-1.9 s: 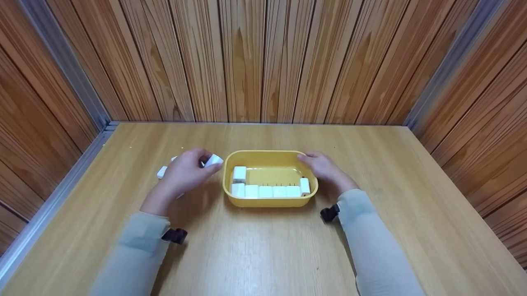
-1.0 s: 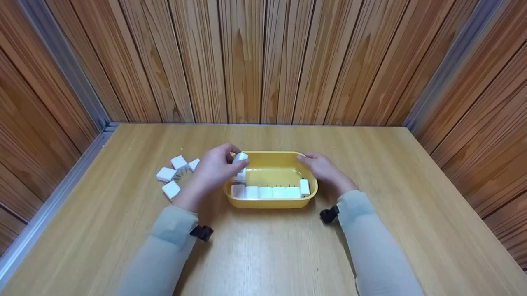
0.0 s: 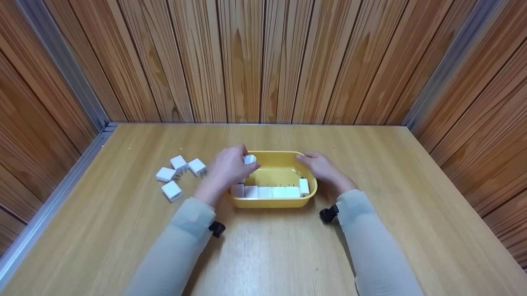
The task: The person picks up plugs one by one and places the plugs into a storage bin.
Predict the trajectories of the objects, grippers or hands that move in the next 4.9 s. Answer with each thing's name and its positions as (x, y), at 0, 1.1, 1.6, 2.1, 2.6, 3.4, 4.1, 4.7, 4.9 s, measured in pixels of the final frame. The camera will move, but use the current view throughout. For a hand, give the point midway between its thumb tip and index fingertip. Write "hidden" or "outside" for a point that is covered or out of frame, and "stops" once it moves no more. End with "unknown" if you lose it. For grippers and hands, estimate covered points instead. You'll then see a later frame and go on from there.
white plug: (249, 160) (255, 166) (257, 169) (256, 171) (254, 172) stops
left hand: (257, 162) (262, 167) (261, 168) (260, 171) (262, 177) (255, 157) (223, 150) (193, 150) (187, 155)

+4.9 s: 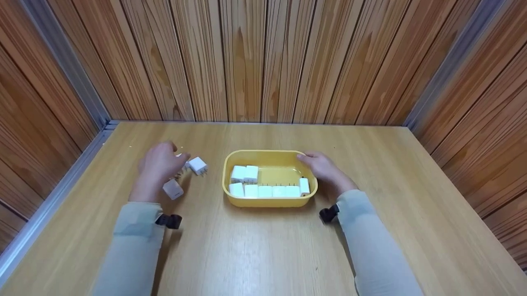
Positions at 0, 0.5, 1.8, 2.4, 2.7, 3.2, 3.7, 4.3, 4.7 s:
left hand: (187, 154) (182, 168) (181, 176) (182, 175) (181, 175) (181, 172) (182, 168) (188, 156) (196, 150)

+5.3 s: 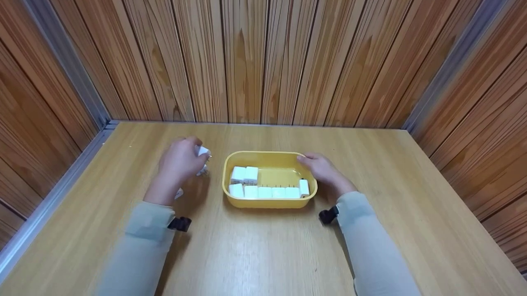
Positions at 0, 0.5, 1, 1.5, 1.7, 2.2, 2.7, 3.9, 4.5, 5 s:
white plug: (203, 153) (213, 152) (226, 154) (239, 156) (245, 160) (256, 166) (262, 171) (266, 176) stops
left hand: (209, 151) (219, 150) (236, 154) (250, 158) (255, 161) (263, 167) (268, 172) (272, 179) stops

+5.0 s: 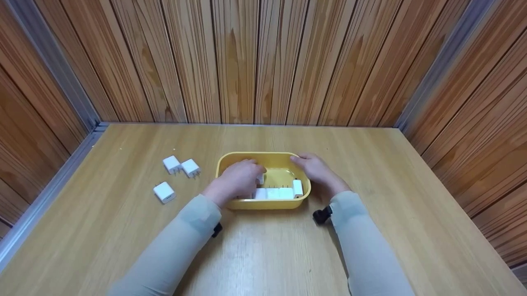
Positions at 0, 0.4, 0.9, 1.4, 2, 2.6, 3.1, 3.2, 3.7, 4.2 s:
left hand: (264, 181) (265, 179) (261, 172) (251, 164) (216, 157) (191, 162) (184, 178) (184, 181) (181, 193) (178, 198)

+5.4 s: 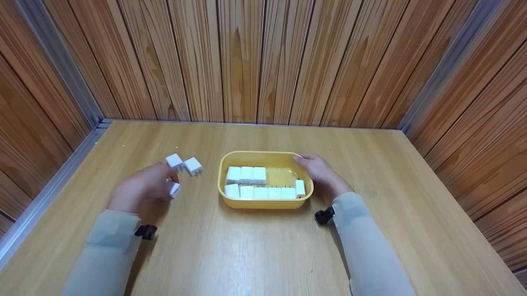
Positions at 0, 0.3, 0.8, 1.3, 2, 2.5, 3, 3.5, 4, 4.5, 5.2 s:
white plug: (173, 189) (176, 187) (179, 181) (183, 168) (194, 156) (205, 155) (215, 154) (227, 154) (231, 156) (233, 156) (236, 158)
left hand: (181, 191) (183, 189) (189, 187) (191, 174) (202, 157) (213, 158) (222, 157) (233, 157) (238, 159) (239, 160) (242, 161)

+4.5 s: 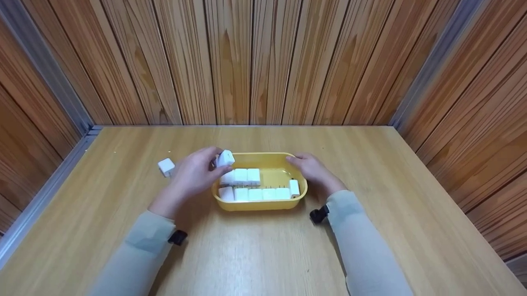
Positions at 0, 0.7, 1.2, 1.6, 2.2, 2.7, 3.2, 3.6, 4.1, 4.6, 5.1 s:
white plug: (225, 159) (228, 160) (237, 162) (245, 166) (259, 169) (266, 167) (269, 167) (271, 169) (273, 170) hidden hidden
left hand: (232, 162) (235, 163) (243, 167) (251, 173) (265, 176) (270, 178) (274, 178) (275, 178) (276, 178) (275, 177) (273, 174)

